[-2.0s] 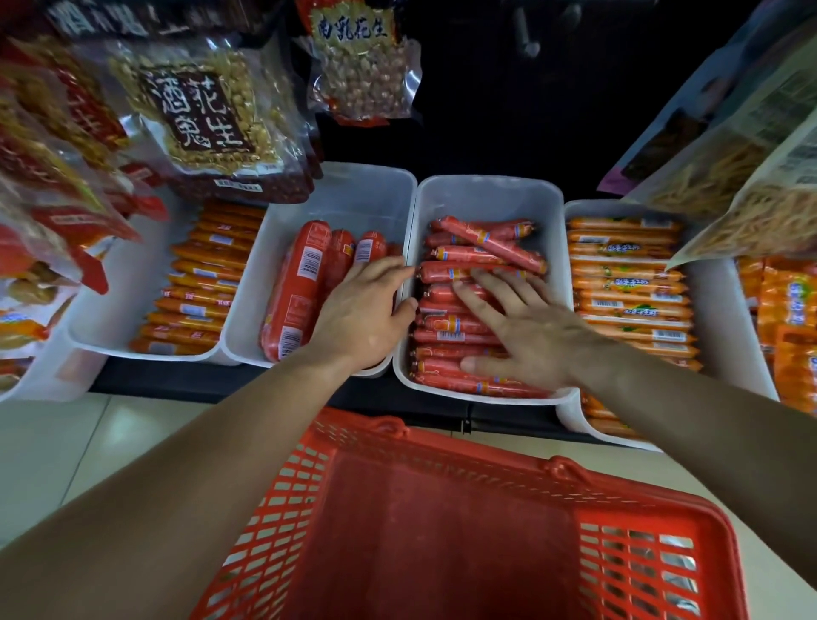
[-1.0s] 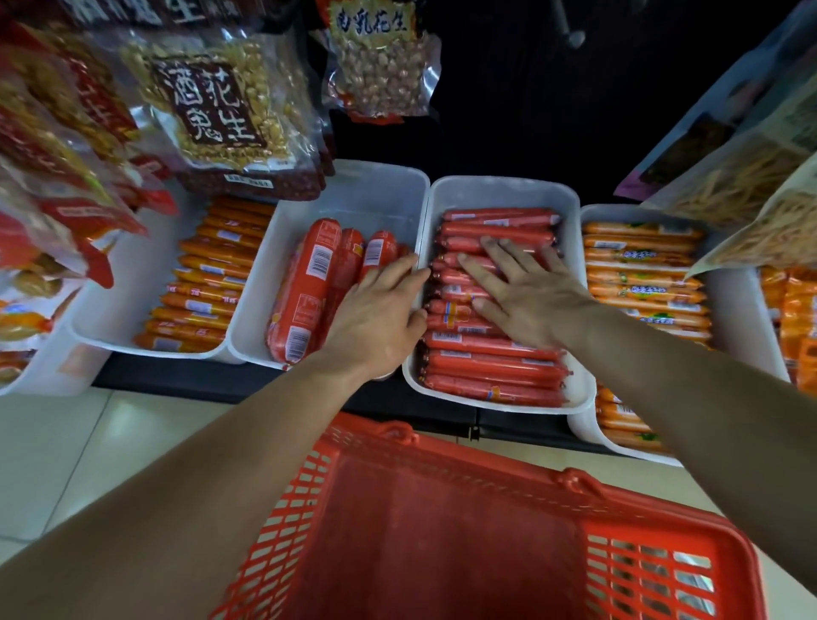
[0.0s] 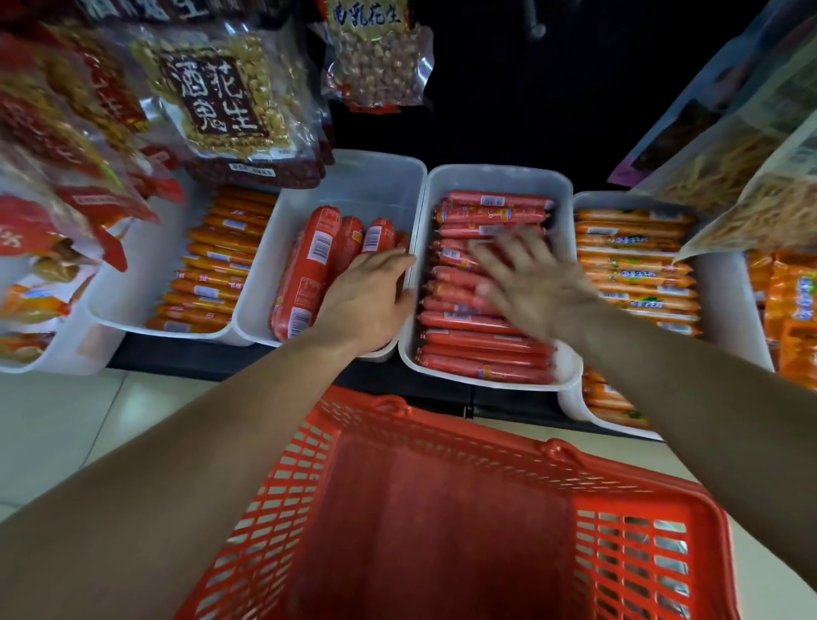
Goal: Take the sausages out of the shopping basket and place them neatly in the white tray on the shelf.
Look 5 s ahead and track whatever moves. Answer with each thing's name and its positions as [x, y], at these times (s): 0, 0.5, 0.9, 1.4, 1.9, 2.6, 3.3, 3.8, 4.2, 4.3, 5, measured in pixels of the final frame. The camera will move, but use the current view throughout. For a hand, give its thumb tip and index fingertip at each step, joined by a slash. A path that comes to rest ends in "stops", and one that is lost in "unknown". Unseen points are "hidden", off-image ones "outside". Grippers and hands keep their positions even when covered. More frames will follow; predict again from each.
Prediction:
left hand: [410, 286]/[411, 249] [425, 276]/[424, 246] [477, 222]/[454, 200] [470, 226]/[460, 201] [463, 238]/[465, 207] [460, 211]/[466, 209] [470, 200]/[462, 177] [414, 314]/[405, 259] stops
right hand: [479, 282]/[478, 234] [475, 278]/[468, 236] [494, 252]/[506, 198] [490, 274]/[512, 204] [492, 277]/[497, 225] [491, 250]/[524, 185] [508, 227]/[524, 185] [451, 290]/[445, 245] [421, 282]/[431, 257] [416, 284]/[427, 263] [433, 328]/[429, 319]

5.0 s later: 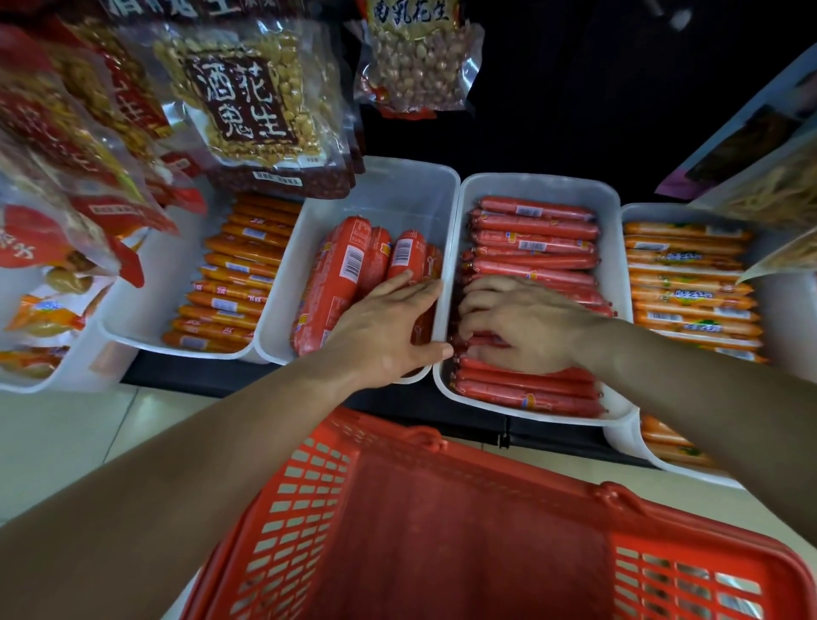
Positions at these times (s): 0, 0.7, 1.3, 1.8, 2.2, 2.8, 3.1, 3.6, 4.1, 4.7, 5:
bunch of thin red sausages: [532, 308] [533, 307] [533, 307] [533, 306] [532, 309] [531, 307] [531, 308] [530, 308] [531, 307] [524, 287] [524, 287]
thick red sausage with orange label: [334, 284] [334, 284] [334, 284] [334, 284] [334, 284] [334, 284] [334, 284] [334, 284] [334, 284] [327, 279] [308, 278]
thick red sausage: [373, 266] [373, 266] [373, 266] [373, 266] [373, 266] [373, 266] [373, 266] [373, 266] [373, 266] [373, 266] [349, 297]
thick red sausage with barcode: [406, 261] [406, 261] [406, 261] [406, 261] [406, 261] [406, 261] [406, 261] [406, 261] [406, 261] [406, 261] [390, 281]
left hand: [452, 343]/[440, 270] [451, 342]/[438, 270] [452, 343]/[439, 271] [452, 343]/[442, 271] [454, 342]/[441, 269] [456, 340]/[444, 267] [456, 341]/[444, 268] [453, 341]/[441, 270] [449, 327]/[441, 264] [335, 333]/[351, 295] [306, 326]/[321, 289]
right hand: [469, 351]/[462, 340] [460, 369]/[452, 355] [451, 361]/[458, 345] [455, 380]/[446, 361] [491, 293]/[492, 243] [522, 267]/[530, 213] [516, 271]/[497, 227] [508, 258]/[521, 207] [490, 272]/[509, 210] [370, 351]/[373, 295] [342, 335]/[336, 289]

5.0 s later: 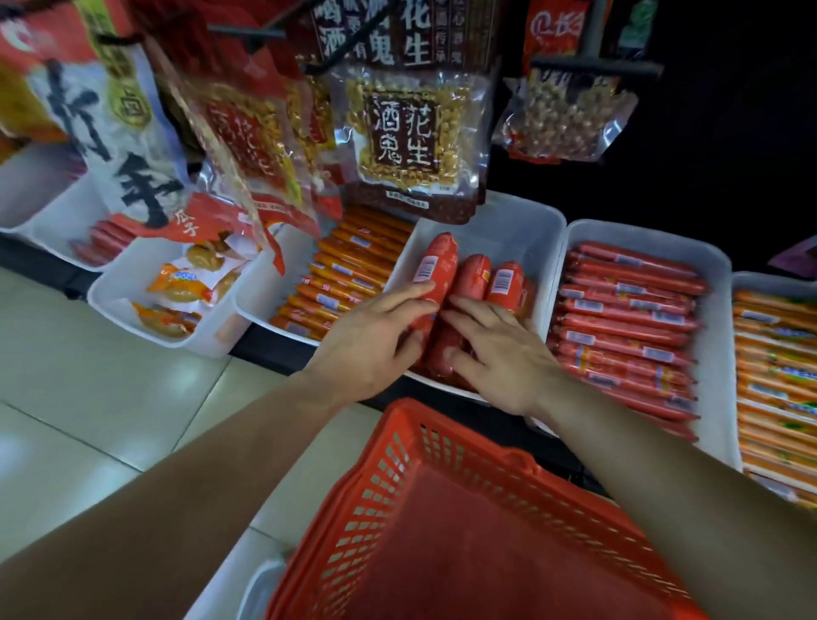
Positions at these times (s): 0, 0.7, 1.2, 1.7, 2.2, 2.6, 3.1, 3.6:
thick red sausage with orange label: [424, 291] [406, 295] [406, 296] [409, 299] [410, 302] [413, 291] [416, 297] [416, 297]
thick red sausage: [457, 314] [468, 312] [469, 317] [471, 331] [471, 331] [473, 327] [483, 317] [483, 317]
thick red sausage with barcode: [498, 307] [507, 309] [509, 308] [506, 335] [506, 335] [507, 337] [511, 337] [541, 309]
left hand: [419, 334]/[435, 303] [398, 317]/[401, 283] [397, 312]/[401, 279] [391, 313]/[402, 291] [399, 306]/[394, 276] [448, 342]/[432, 281] [449, 348]/[434, 283] [584, 357]/[581, 298]
right hand: [447, 348]/[443, 305] [421, 344]/[428, 292] [425, 334]/[428, 294] [412, 279]/[433, 236] [399, 268]/[429, 238] [459, 275]/[490, 273] [492, 310]/[507, 271] [668, 384]/[682, 334]

